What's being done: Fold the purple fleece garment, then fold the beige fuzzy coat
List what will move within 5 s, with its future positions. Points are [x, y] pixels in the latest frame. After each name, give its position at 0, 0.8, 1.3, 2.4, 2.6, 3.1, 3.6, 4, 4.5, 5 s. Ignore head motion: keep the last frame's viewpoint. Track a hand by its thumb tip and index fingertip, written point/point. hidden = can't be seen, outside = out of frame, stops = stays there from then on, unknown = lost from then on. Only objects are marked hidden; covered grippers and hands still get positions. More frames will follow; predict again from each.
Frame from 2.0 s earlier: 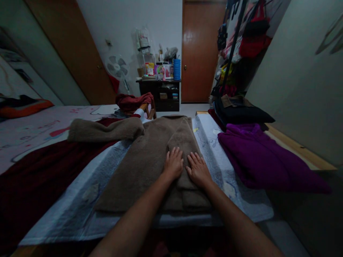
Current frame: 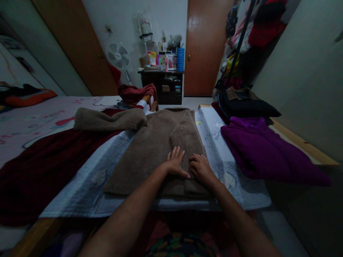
left hand: [190, 179]/[184, 151] [191, 172]/[184, 151] [194, 163]/[190, 151] [185, 143]/[180, 135] stops
right hand: [192, 168]/[189, 169] [219, 171]/[219, 174] [198, 156]/[194, 148] [191, 140]/[188, 140] [184, 134]/[183, 128] [179, 127]/[184, 122] [181, 120]/[185, 117] [182, 120]/[186, 116] [187, 135]/[188, 129] [188, 159]/[191, 148]

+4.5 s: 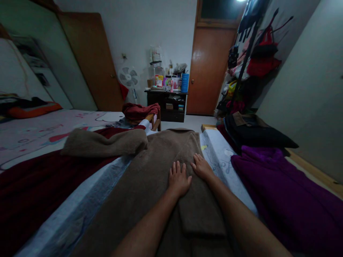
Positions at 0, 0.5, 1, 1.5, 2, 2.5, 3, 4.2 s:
beige fuzzy coat: [161, 182] [161, 182] [161, 182] [161, 182] [161, 182] [166, 185] [165, 185] [169, 185]
left hand: [191, 177]/[184, 164] [192, 192]/[187, 175] [189, 215]/[189, 194] [187, 214]/[186, 195] [174, 211]/[176, 195] [140, 172]/[134, 159] [128, 152]/[116, 147] unknown
right hand: [192, 163]/[193, 156] [194, 201]/[198, 184] [199, 205]/[198, 188] [191, 206]/[191, 190] [184, 215]/[189, 191] [185, 212]/[189, 191] [186, 211]/[189, 191] [165, 183]/[163, 169]

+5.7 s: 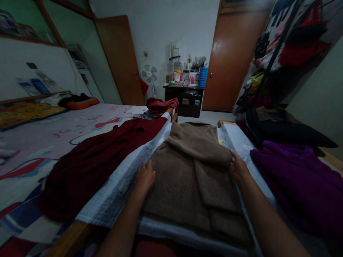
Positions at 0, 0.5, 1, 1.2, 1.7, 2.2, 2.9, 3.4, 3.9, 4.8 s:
beige fuzzy coat: [192, 171] [193, 170] [202, 173] [202, 173] [201, 172] [200, 171] [202, 170] [203, 170] [202, 172] [203, 174]
left hand: [153, 171]/[150, 161] [158, 176]/[159, 165] [186, 187]/[187, 171] [188, 191]/[188, 175] [179, 175]/[178, 162] [181, 178]/[179, 164] [197, 189]/[193, 177] [192, 190]/[194, 180] [191, 192]/[192, 181] [186, 197]/[192, 181]
right hand: [230, 151]/[230, 152] [227, 144]/[230, 138] [248, 146]/[254, 140] [248, 151]/[255, 142] [204, 156]/[202, 148] [194, 165]/[193, 157] [224, 168]/[223, 166] [226, 168]/[222, 162] [201, 184]/[198, 166] [217, 162]/[209, 156]

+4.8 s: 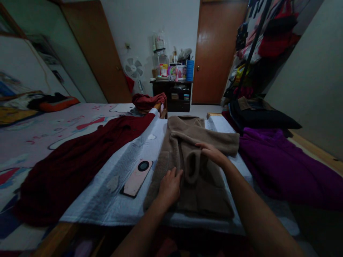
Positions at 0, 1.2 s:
left hand: [175, 185]/[181, 171] [179, 178]/[184, 165]
right hand: [202, 151]/[195, 146] [179, 147]/[178, 139]

